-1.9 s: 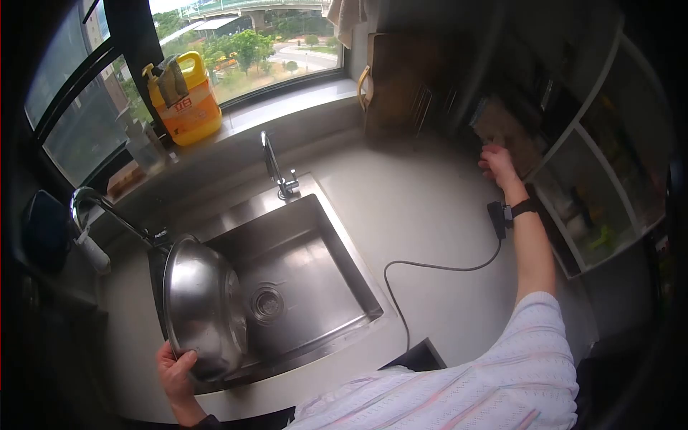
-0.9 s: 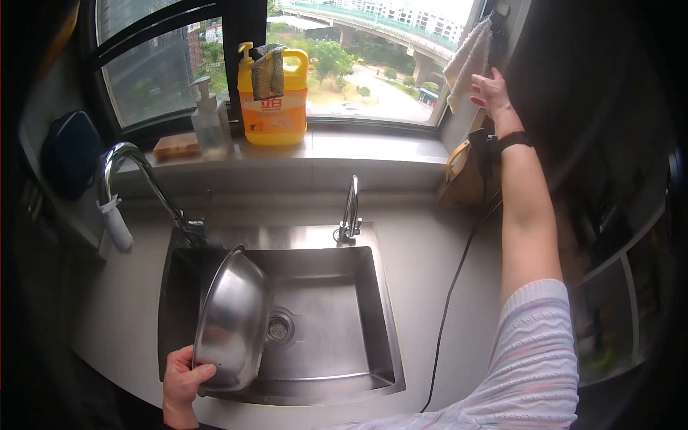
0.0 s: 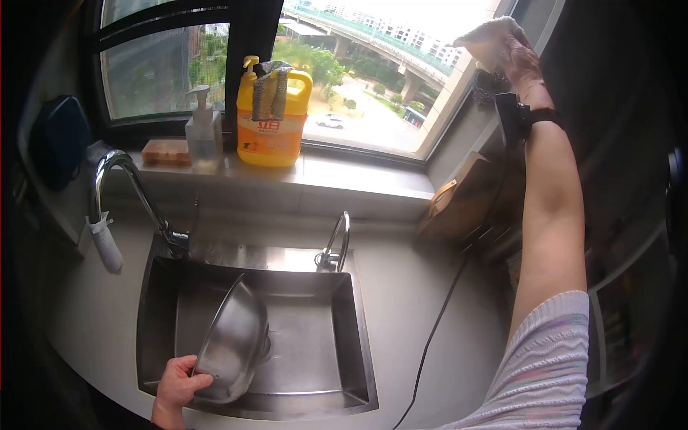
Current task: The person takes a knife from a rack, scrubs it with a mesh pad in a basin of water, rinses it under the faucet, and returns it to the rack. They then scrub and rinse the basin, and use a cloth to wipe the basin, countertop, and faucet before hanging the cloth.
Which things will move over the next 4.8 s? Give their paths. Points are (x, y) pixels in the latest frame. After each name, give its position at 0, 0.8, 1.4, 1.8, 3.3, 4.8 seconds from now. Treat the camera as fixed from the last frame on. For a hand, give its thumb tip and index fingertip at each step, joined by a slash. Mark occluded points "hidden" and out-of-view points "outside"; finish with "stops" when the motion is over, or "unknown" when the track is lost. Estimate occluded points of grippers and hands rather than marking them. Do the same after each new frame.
stainless steel basin: (231, 342) (217, 340) (183, 388) (204, 392) (169, 421) hidden
white cloth: (489, 43) (220, 372) (206, 360) (283, 392) outside (113, 301)
left hand: (211, 379)/(215, 369) (194, 368)/(197, 351) (151, 412)/(154, 395) (162, 412)/(166, 399) outside/(177, 426) unknown
right hand: (508, 30)/(508, 25) (353, 320)/(331, 278) (243, 298)/(240, 289) (306, 353)/(293, 349) outside (118, 316)/(130, 298)

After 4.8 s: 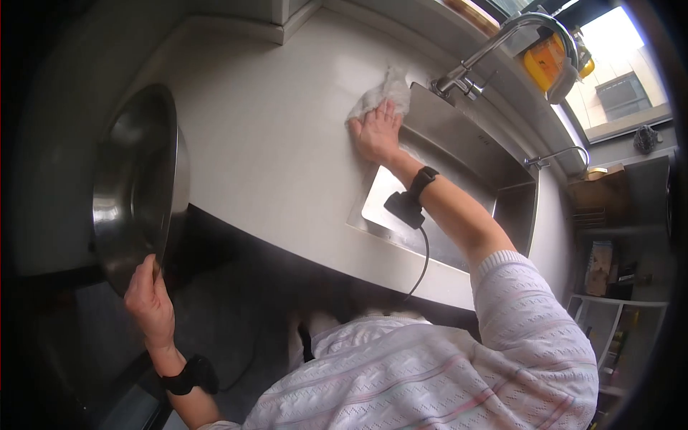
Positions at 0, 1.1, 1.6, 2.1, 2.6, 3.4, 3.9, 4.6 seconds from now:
stainless steel basin: (140, 188) (138, 170) stops
white cloth: (383, 101) (519, 264) (474, 221) (384, 63) (442, 111) (514, 147) (472, 122) (464, 113)
left hand: (158, 269)/(153, 255) (360, 288)/(359, 268) (475, 198)/(478, 196) (416, 78)/(408, 58) (454, 125)/(453, 118) (374, 179)/(377, 143) stops
right hand: (352, 122)/(373, 109) (530, 261)/(518, 259) (494, 269)/(498, 254) (500, 272)/(496, 274) (502, 250)/(493, 254) (501, 146)/(513, 140) (453, 109)/(454, 101) (454, 109)/(454, 101)

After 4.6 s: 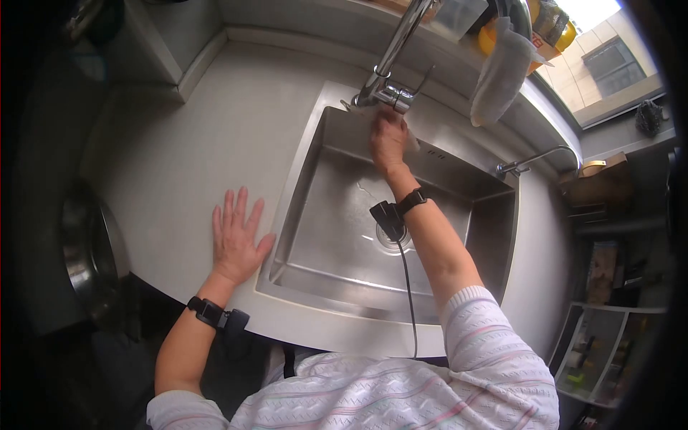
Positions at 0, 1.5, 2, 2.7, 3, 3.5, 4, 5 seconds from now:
white cloth: (391, 125) (425, 128) (331, 115) (282, 243) (340, 298) (436, 286) (456, 280) (449, 235)
left hand: (268, 237)/(259, 199) (266, 236)/(258, 201) (267, 235)/(259, 200) (256, 223)/(247, 194) (257, 220)/(252, 197) (423, 310)/(428, 269) (451, 290)/(461, 262) (449, 255)/(447, 253)
right hand: (375, 124)/(377, 113) (434, 126)/(433, 114) (336, 113)/(337, 103) (281, 275)/(274, 270) (358, 307)/(349, 299) (451, 294)/(445, 285) (459, 291)/(456, 279) (445, 232)/(449, 223)

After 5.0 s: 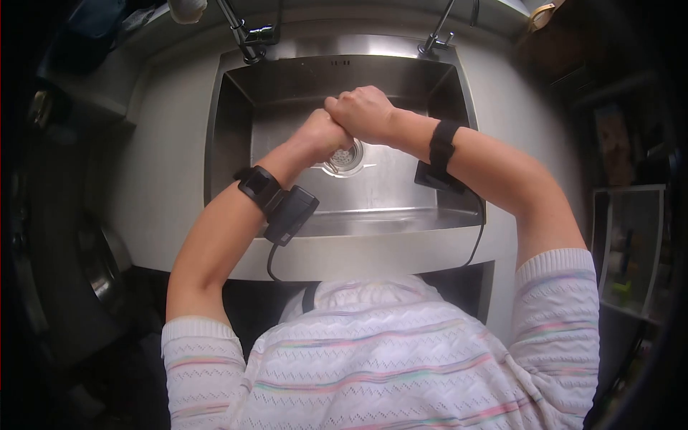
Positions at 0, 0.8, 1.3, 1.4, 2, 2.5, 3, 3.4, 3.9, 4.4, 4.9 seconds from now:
white cloth: (342, 125) (352, 144) (380, 133) (387, 131) (400, 155) (387, 155) (456, 176) (435, 173) (472, 177) (421, 171) (422, 170)
left hand: (348, 145)/(345, 144) (347, 149)/(344, 132) (356, 147)/(356, 150) (357, 159)/(355, 158) (380, 156)/(385, 152) (351, 96)/(377, 87) (436, 166)/(435, 118) (474, 162)/(471, 159) (498, 153)/(495, 146) (456, 150)/(461, 151) (455, 105)/(451, 96)
right hand: (340, 124)/(341, 113) (355, 163)/(357, 152) (400, 121)/(396, 120) (419, 111)/(413, 113) (446, 126)/(434, 123) (450, 144)/(421, 144) (441, 164)/(429, 160) (499, 161)/(492, 161) (496, 144)/(488, 137) (465, 131)/(448, 119) (461, 110)/(451, 108)

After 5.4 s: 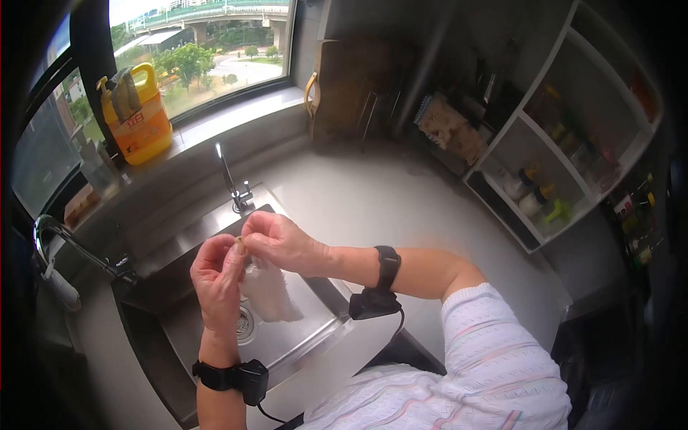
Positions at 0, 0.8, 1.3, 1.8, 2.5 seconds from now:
white cloth: (269, 288) (311, 15) (316, 6) (311, 12) (304, 13)
left hand: (240, 248)/(238, 240) (236, 384)/(234, 383) (236, 384)/(234, 386) stops
right hand: (245, 238)/(245, 240) outside outside outside (347, 14)/(346, 8)

